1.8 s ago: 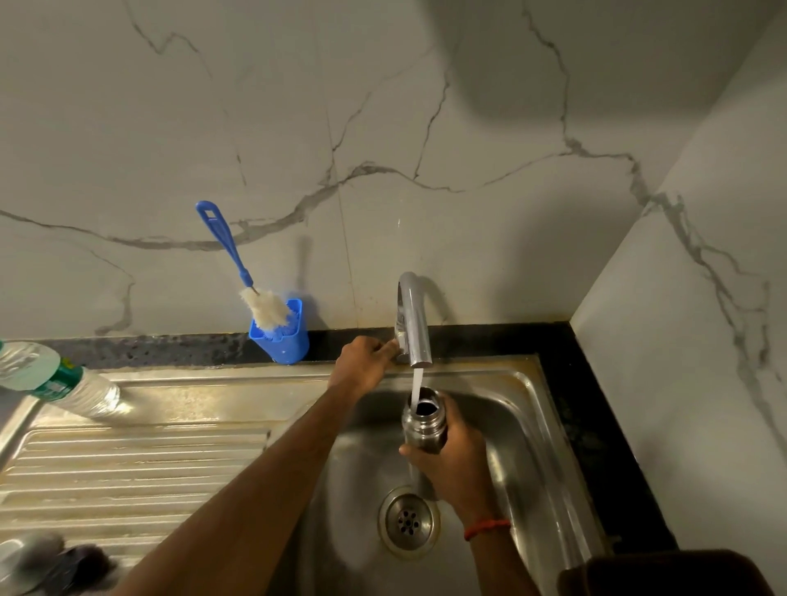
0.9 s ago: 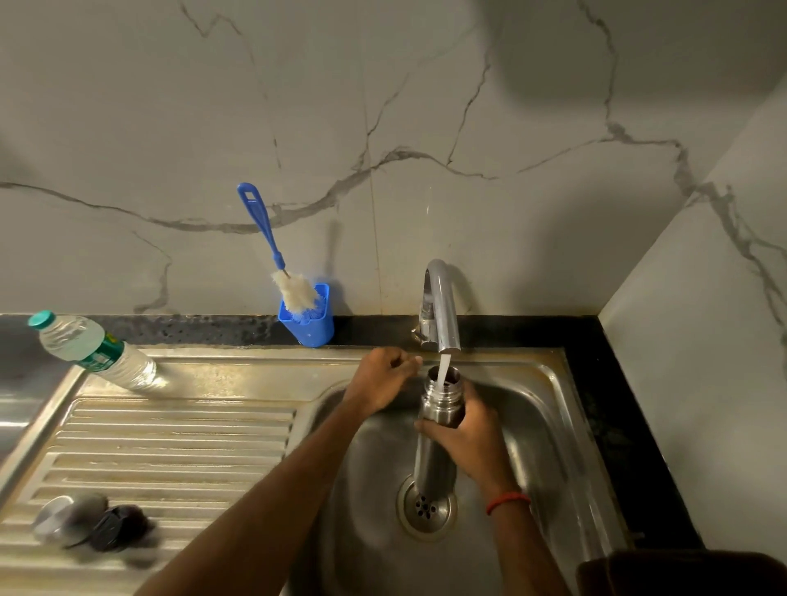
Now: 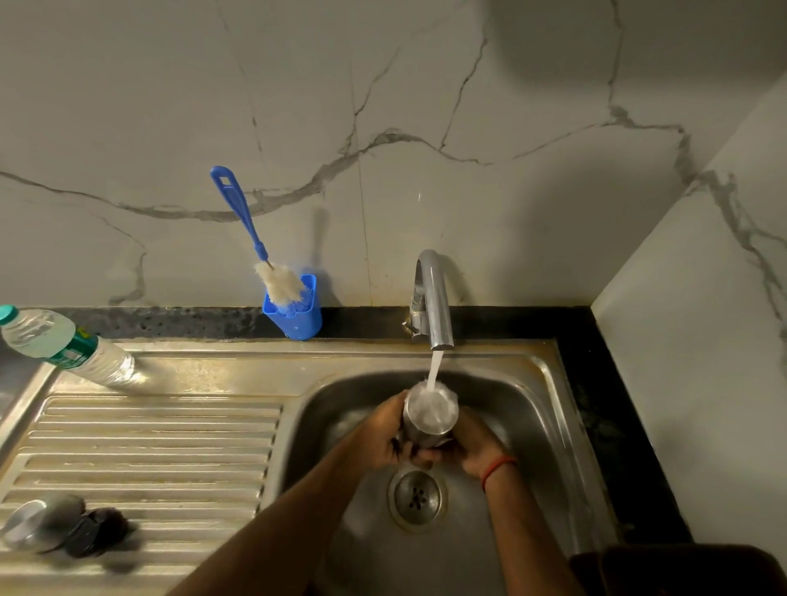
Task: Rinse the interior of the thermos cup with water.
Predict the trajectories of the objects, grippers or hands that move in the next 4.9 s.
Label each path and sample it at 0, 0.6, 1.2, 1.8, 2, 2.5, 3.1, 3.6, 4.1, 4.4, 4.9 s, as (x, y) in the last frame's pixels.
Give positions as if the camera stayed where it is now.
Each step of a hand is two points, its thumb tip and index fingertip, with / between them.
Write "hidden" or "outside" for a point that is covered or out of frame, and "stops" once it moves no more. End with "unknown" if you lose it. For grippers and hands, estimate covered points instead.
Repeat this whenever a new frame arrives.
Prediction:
stainless steel thermos: (430, 415) (432, 418) (424, 460) (428, 410) (426, 402) (434, 390) (433, 408) (446, 394) (461, 440) (421, 508) (392, 527)
left hand: (420, 391)/(441, 421) (424, 387)/(431, 409) (425, 458)/(419, 370) (389, 331)/(395, 331) (389, 316)/(412, 328) (394, 320)/(416, 333) (424, 315)/(425, 328) (405, 351)/(420, 363) (403, 411)/(417, 417) (418, 472)/(425, 460) (402, 474)/(396, 438)
right hand: (431, 399)/(421, 412) (435, 401)/(423, 410) (407, 418)/(425, 394) (400, 431)/(429, 378) (406, 422)/(435, 370) (411, 408)/(437, 359) (409, 417)/(442, 364) (425, 410)/(456, 359) (443, 424)/(478, 387) (443, 432)/(456, 418) (409, 441)/(406, 452)

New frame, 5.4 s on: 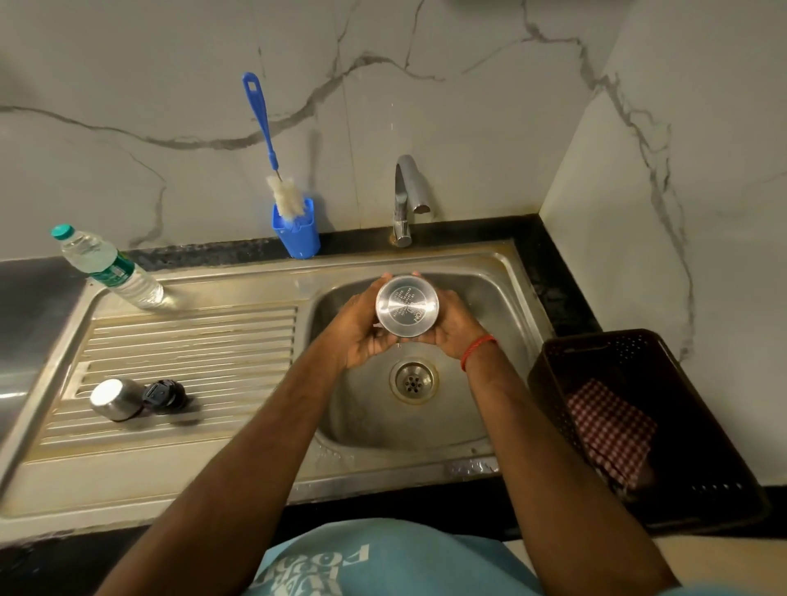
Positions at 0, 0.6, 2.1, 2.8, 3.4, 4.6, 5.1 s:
stainless steel thermos: (407, 307) (388, 279) (272, 324) (123, 396) outside outside outside
left hand: (392, 283)/(407, 307) (374, 272)/(396, 297) (215, 306)/(268, 328) (72, 388)/(121, 393) outside outside (41, 503)/(59, 518)
right hand: (416, 277)/(399, 294) (420, 252)/(391, 291) (291, 298)/(282, 335) (124, 368)/(122, 406) outside/(12, 447) (25, 431)/(42, 434) (169, 421)/(145, 397)

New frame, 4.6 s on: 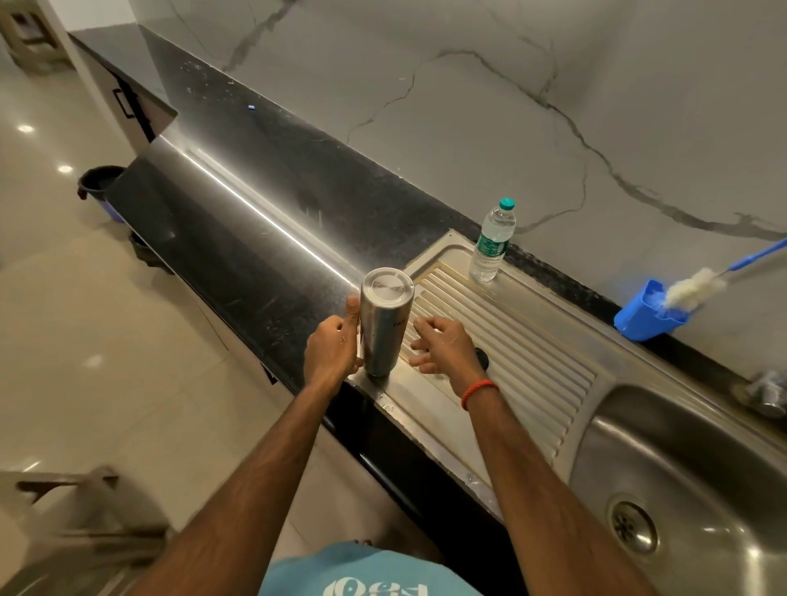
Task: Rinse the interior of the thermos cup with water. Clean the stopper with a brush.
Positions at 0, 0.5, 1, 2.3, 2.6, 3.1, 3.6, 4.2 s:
black thermos stopper: (481, 359) (476, 355) (507, 368) (706, 441) (722, 444) (712, 388) (676, 338) (661, 292)
left hand: (351, 298)/(357, 335) (395, 375)/(392, 392) (481, 383)/(477, 402) (688, 397)/(706, 424) (708, 393)/(716, 435) (703, 347)/(715, 390) (674, 306)/(681, 342) (659, 265)/(661, 293)
right hand: (417, 320)/(414, 327) (464, 380)/(461, 349) (489, 374)/(506, 341) (746, 409)/(712, 416) (765, 419)/(731, 413) (745, 391)/(745, 374) (696, 339)/(691, 331) (731, 253)/(735, 253)

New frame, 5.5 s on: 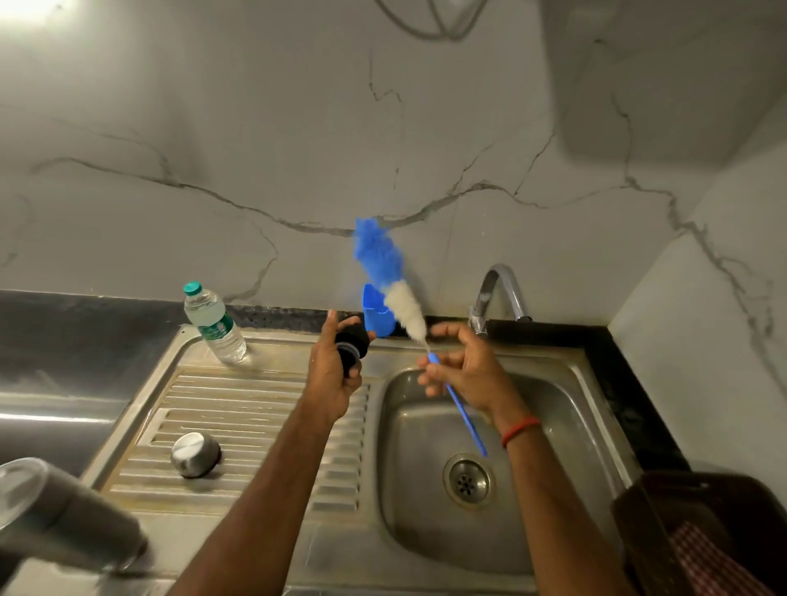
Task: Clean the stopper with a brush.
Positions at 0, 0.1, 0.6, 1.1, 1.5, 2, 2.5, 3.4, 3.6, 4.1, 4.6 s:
black thermos stopper: (352, 344) (349, 349) (346, 378) (360, 394) (373, 390) (383, 371) (384, 373) (395, 377) (387, 380) (384, 380) (387, 366)
blue and white bottle brush: (418, 332) (423, 358) (427, 401) (437, 422) (451, 415) (476, 418) (467, 411) (451, 387) (459, 410) (455, 404) (467, 383)
left hand: (334, 311)/(360, 322) (323, 316)/(357, 327) (321, 344)/(351, 361) (314, 350)/(365, 350) (329, 346)/(384, 347) (324, 333)/(390, 337) (335, 335)/(395, 335) (340, 338)/(407, 335) (328, 336)/(398, 334) (331, 345)/(400, 342) (383, 349)/(394, 346)
right hand: (425, 371)/(429, 342) (432, 392)/(435, 373) (449, 418)/(451, 436) (453, 448)/(457, 462) (468, 440)/(466, 450) (492, 440)/(492, 450) (477, 429)/(476, 436) (466, 416)/(465, 424) (475, 434)/(474, 444) (466, 425)/(466, 436) (477, 426)/(471, 417)

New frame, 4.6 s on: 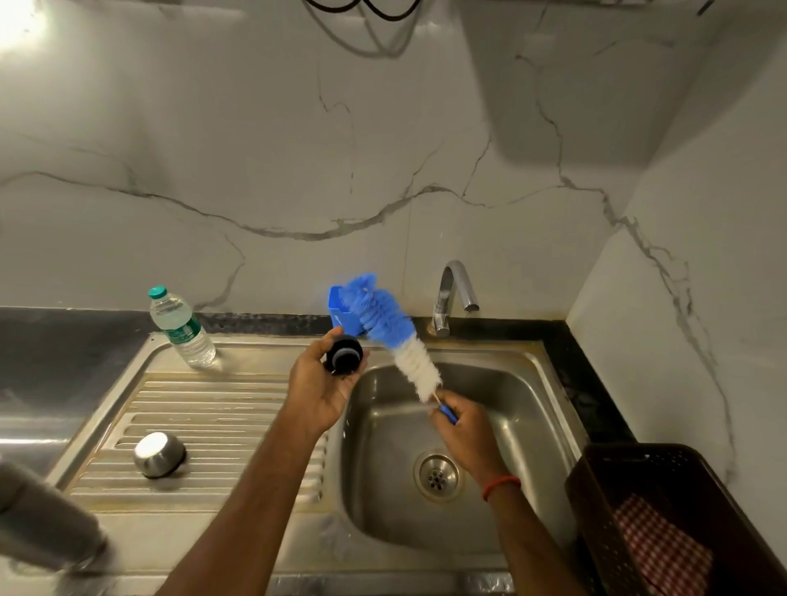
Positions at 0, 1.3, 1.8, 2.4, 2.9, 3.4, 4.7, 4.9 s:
black thermos stopper: (343, 355) (339, 357) (328, 345) (347, 350) (344, 357) (334, 350) (354, 358) (345, 356)
blue and white bottle brush: (419, 369) (372, 357) (385, 372) (378, 352) (373, 355) (399, 351) (411, 357) (407, 360)
left hand: (337, 338)/(350, 337) (319, 337)/(332, 336) (306, 322)/(323, 321) (333, 332)/(347, 335) (324, 334)/(339, 330) (316, 329)/(336, 340) (347, 333)/(363, 332) (336, 326)/(358, 327)
right hand: (431, 409)/(423, 400) (398, 389)/(397, 408) (406, 400)/(407, 419) (399, 382)/(397, 400) (398, 391)/(396, 407) (426, 384)/(428, 387) (438, 377)/(439, 386) (440, 386)/(442, 396)

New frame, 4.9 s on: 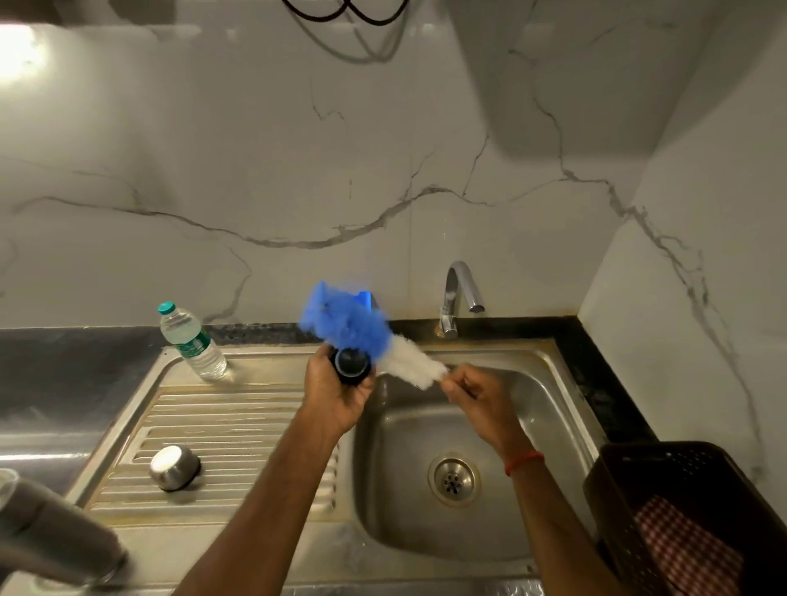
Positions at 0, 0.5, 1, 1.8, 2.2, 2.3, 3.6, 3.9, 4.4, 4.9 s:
black thermos stopper: (350, 364) (345, 372) (348, 383) (348, 392) (335, 368) (340, 366) (342, 372) (344, 371) (345, 372) (352, 395)
blue and white bottle brush: (413, 365) (411, 378) (423, 387) (412, 382) (433, 371) (438, 353) (393, 354) (405, 363) (411, 359) (395, 380)
left hand: (339, 335)/(362, 334) (328, 329)/(363, 343) (337, 345)/(364, 357) (340, 344)/(367, 359) (323, 335)/(352, 355) (320, 337)/(354, 351) (329, 344)/(354, 350) (332, 343)/(357, 349) (339, 346)/(357, 353) (326, 358)/(345, 353)
right hand: (448, 390)/(450, 400) (436, 404)/(437, 409) (437, 403)/(439, 410) (433, 397)/(435, 404) (451, 398)/(452, 412) (453, 386)/(451, 401) (431, 381)/(433, 390) (437, 386)/(438, 394) (435, 383)/(436, 390) (425, 395)/(429, 402)

